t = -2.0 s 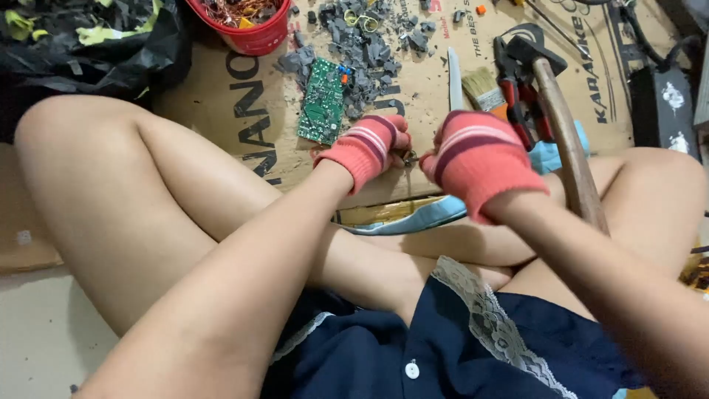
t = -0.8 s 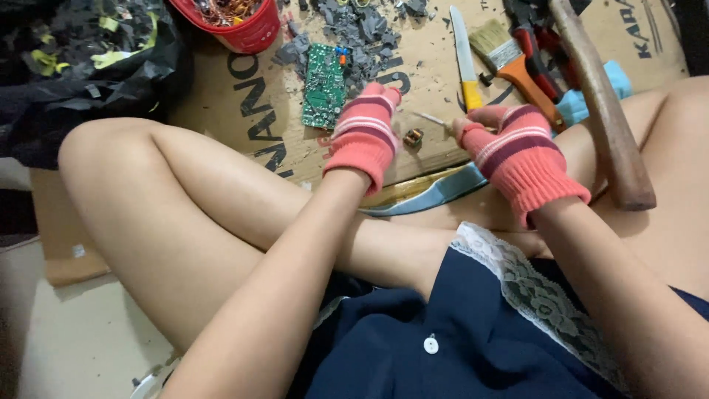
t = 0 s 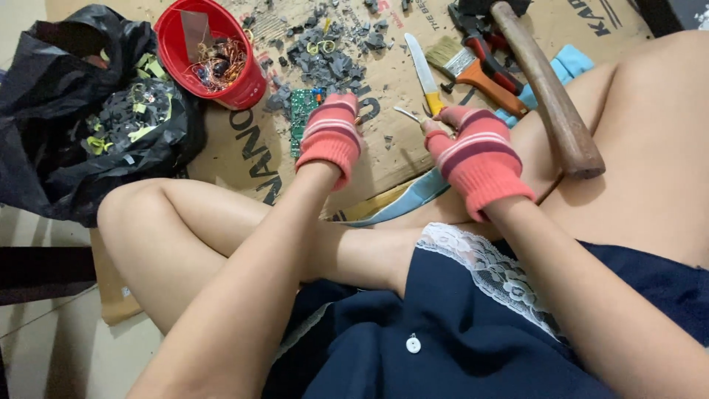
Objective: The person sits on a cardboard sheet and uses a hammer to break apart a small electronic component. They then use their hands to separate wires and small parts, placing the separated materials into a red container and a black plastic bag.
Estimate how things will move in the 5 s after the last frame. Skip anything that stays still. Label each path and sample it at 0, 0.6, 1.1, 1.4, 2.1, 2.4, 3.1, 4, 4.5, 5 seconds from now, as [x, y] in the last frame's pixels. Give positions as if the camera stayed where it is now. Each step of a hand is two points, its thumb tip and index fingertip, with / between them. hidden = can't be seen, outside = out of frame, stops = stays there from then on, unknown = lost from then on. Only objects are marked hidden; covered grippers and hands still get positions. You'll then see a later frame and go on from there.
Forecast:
small copper coil component: hidden hidden [357, 104] [380, 112] [379, 133] [371, 136] [381, 130] [387, 140] [418, 141] [416, 148]
screwdriver with wrapped beige handle: [428, 125] [417, 123] [406, 120] [413, 134] [437, 181] hidden hidden hidden hidden hidden
left hand: [359, 121]/[366, 117] [368, 122]/[363, 115] [345, 106]/[344, 98] [374, 115]/[373, 107] [372, 129]/[368, 118] [369, 139]/[379, 104] [376, 129]/[380, 120] [393, 148]/[395, 147] [433, 168]/[422, 146] [420, 165]/[412, 143]
right hand: [431, 134]/[431, 119] [422, 153]/[431, 148] [421, 119]/[409, 93] [421, 117]/[384, 109] [389, 106]/[392, 107] [391, 131]/[392, 128] [405, 110]/[394, 124] [409, 128]/[397, 126] [413, 149]/[407, 116] [425, 143]/[420, 121]

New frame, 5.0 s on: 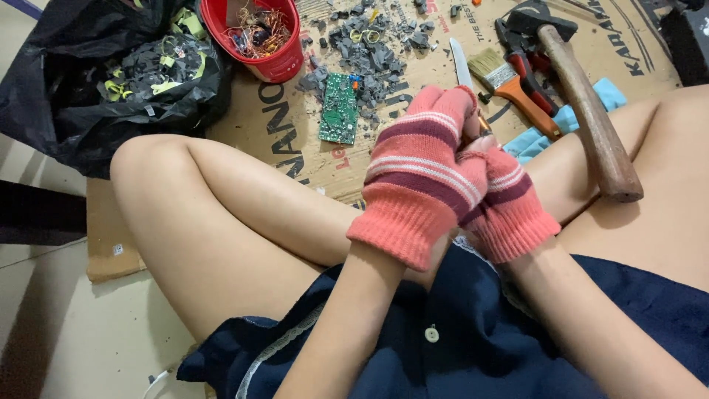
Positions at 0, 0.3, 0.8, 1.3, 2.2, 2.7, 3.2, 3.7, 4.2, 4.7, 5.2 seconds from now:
small copper coil component: [483, 125] [486, 121] [470, 121] [458, 134] [464, 125] [410, 139] stops
screwdriver with wrapped beige handle: hidden hidden hidden hidden [398, 129] [380, 132] [383, 128] [372, 125] [363, 91] [374, 72] [378, 83]
left hand: [476, 146]/[475, 123] [482, 146]/[477, 126] [457, 123]/[457, 113] [445, 125]/[452, 114] [399, 142]/[395, 112] [372, 156]/[367, 149] [381, 122]/[368, 117] [367, 131]/[349, 127] [383, 79]/[372, 81] [390, 53]/[390, 63] [399, 63]/[400, 77]
right hand: [475, 132]/[471, 112] [482, 128]/[476, 113] [481, 109]/[470, 115] [478, 111]/[463, 114] [483, 112]/[475, 119] [424, 135]/[419, 127] [463, 127]/[469, 117] [448, 131]/[463, 120] stops

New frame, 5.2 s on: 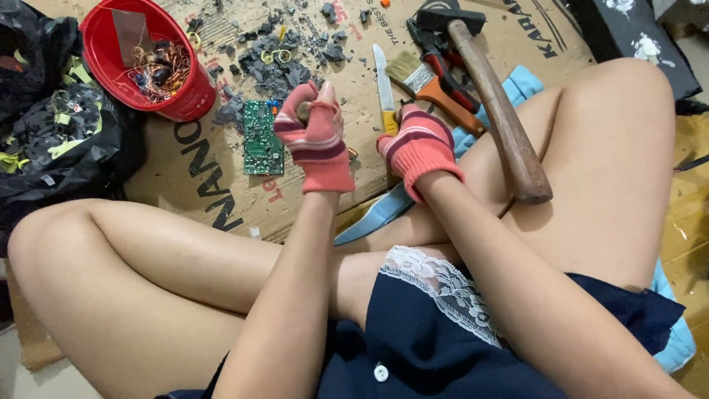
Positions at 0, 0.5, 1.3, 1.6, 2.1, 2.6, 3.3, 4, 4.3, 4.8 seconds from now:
small copper coil component: [352, 154] [352, 154] [352, 154] [352, 154] [352, 154] [350, 157] [346, 161] [336, 165] [327, 177] [327, 177]
screwdriver with wrapped beige handle: [305, 110] [302, 113] [309, 117] [313, 118] [313, 120] [324, 122] [227, 142] [249, 135] [224, 143] [196, 167]
left hand: [323, 86]/[327, 100] [323, 91]/[315, 105] [332, 95]/[325, 116] [336, 97]/[335, 106] [337, 94]/[335, 111] [348, 97]/[346, 115] [246, 115]/[243, 133] [269, 108]/[265, 119] [240, 127]/[231, 128] [202, 131]/[214, 160]
right hand: [387, 145]/[404, 125] [388, 148]/[404, 129] [387, 150]/[404, 130] [386, 151]/[403, 131] [385, 151]/[402, 131] [383, 146]/[400, 129] [358, 174]/[350, 153] [348, 176]/[342, 162] [362, 161]/[354, 140] [408, 144]/[411, 141]

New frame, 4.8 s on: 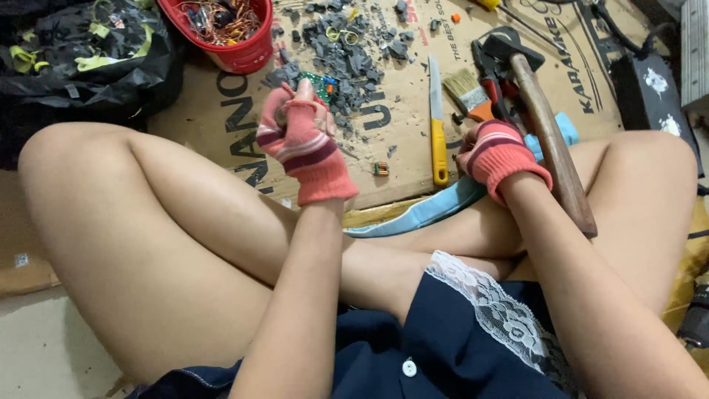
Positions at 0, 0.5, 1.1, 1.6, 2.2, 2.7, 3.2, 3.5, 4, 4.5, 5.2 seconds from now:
small copper coil component: [380, 168] [380, 168] [380, 168] [380, 168] hidden hidden hidden [406, 159] [411, 164] hidden hidden
screwdriver with wrapped beige handle: [282, 114] [282, 117] [299, 109] [344, 111] [382, 113] [374, 113] [368, 113] [367, 107] [389, 116] [399, 127] [374, 115]
left hand: [301, 80]/[304, 113] [300, 79]/[304, 107] [320, 83]/[316, 81] [372, 87]/[365, 96] [409, 93]/[404, 104] [397, 95]/[396, 102] [386, 97]/[386, 110] [392, 89]/[387, 100] [415, 102]/[409, 111] [428, 116]/[420, 133] [400, 103]/[398, 113]
right hand: [466, 159]/[466, 157] [452, 138]/[459, 135] outside [466, 136]/[460, 131] [460, 146]/[451, 141] [455, 147]/[448, 141] [409, 175]/[390, 162] [405, 173]/[397, 158] [404, 182]/[405, 167] [461, 141]/[449, 118] [427, 175]/[414, 154]

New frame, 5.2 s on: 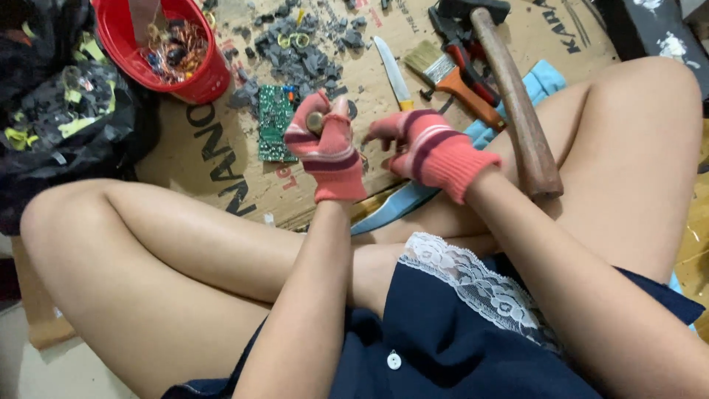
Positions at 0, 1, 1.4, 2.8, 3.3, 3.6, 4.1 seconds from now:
small copper coil component: hidden [363, 157] [360, 164] [356, 115] [367, 128] [376, 141] [367, 131]
screwdriver with wrapped beige handle: [316, 121] [303, 136] [296, 136] [251, 102] [224, 144] stops
left hand: [340, 100]/[338, 112] [323, 106]/[328, 124] [313, 112]/[317, 133] [265, 121]/[223, 100] [331, 125]/[326, 106] [373, 141]/[358, 127] [362, 146]/[364, 124]
right hand: [390, 164]/[374, 145] [370, 170]/[371, 162] [384, 160]/[375, 140] [368, 122]/[360, 106] [469, 76]/[471, 27] [704, 45]/[696, 47] [509, 82]/[533, 76]

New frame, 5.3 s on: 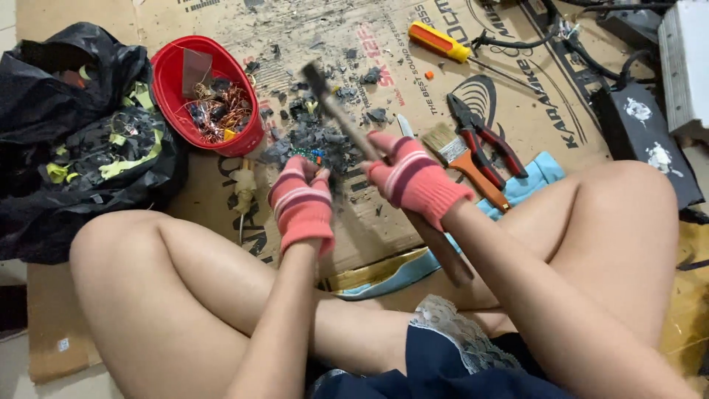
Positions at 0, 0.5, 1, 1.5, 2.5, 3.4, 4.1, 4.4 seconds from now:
small copper coil component: hidden hidden [384, 84] [384, 84] hidden hidden [406, 57] [410, 69]
wooden-handled hammer: [382, 166] [468, 156] [436, 132] [445, 116] [392, 140] [465, 152] stops
left hand: [328, 171]/[320, 170] [369, 106]/[367, 101] [304, 134]/[305, 136] [301, 153]/[306, 151] [312, 152]/[321, 161] [348, 64]/[347, 61] [401, 66]/[405, 48] [404, 75]/[405, 52]
right hand: [371, 166]/[362, 142] [456, 138]/[467, 118] [434, 129]/[428, 87] [439, 108]/[433, 80] [371, 133]/[376, 98] [456, 136]/[464, 106] [463, 135]/[466, 98] [465, 136]/[468, 95]

